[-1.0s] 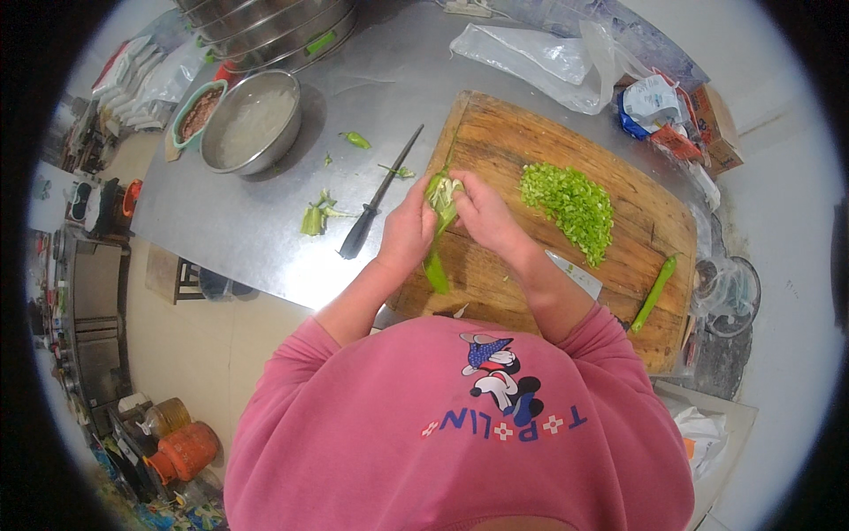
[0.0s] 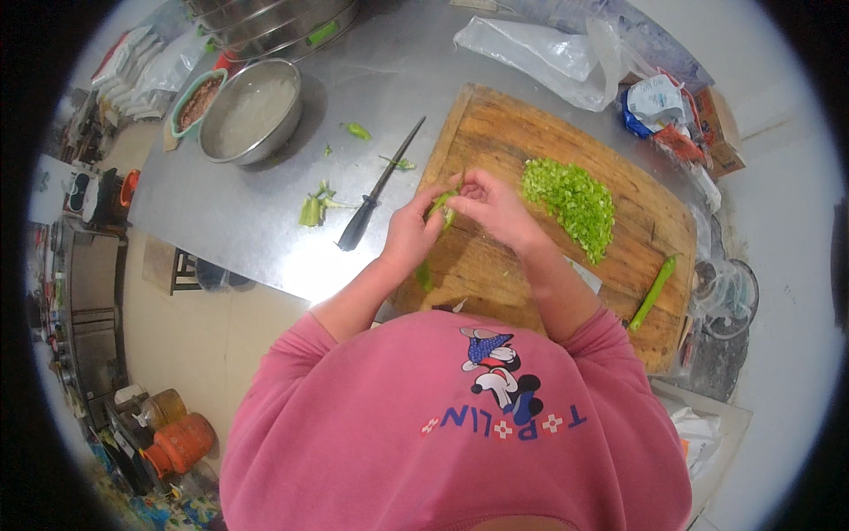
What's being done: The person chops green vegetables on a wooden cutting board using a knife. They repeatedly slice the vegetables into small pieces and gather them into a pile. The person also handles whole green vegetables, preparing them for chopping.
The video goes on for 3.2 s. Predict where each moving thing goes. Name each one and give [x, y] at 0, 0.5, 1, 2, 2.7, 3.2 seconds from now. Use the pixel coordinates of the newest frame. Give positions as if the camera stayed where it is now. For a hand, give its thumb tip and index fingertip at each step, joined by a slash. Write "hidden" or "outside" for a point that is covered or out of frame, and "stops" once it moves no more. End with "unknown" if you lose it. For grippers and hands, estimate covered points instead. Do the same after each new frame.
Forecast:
split green chili pepper: [436, 219] [447, 226] [448, 230] [442, 215] [427, 234] [419, 240]
green pepper stem: hidden [472, 194] [474, 199] [480, 187] [402, 164] [402, 164]
left hand: [440, 212]/[441, 191] [440, 217]/[444, 202] [444, 219]/[446, 209] [435, 212]/[437, 201] [430, 206]/[430, 202] [417, 201]/[426, 209]
right hand: [450, 203]/[453, 190] [453, 213]/[454, 203] [456, 216]/[455, 207] [473, 185]/[466, 176] [440, 202]/[443, 195] [438, 179]/[440, 165]

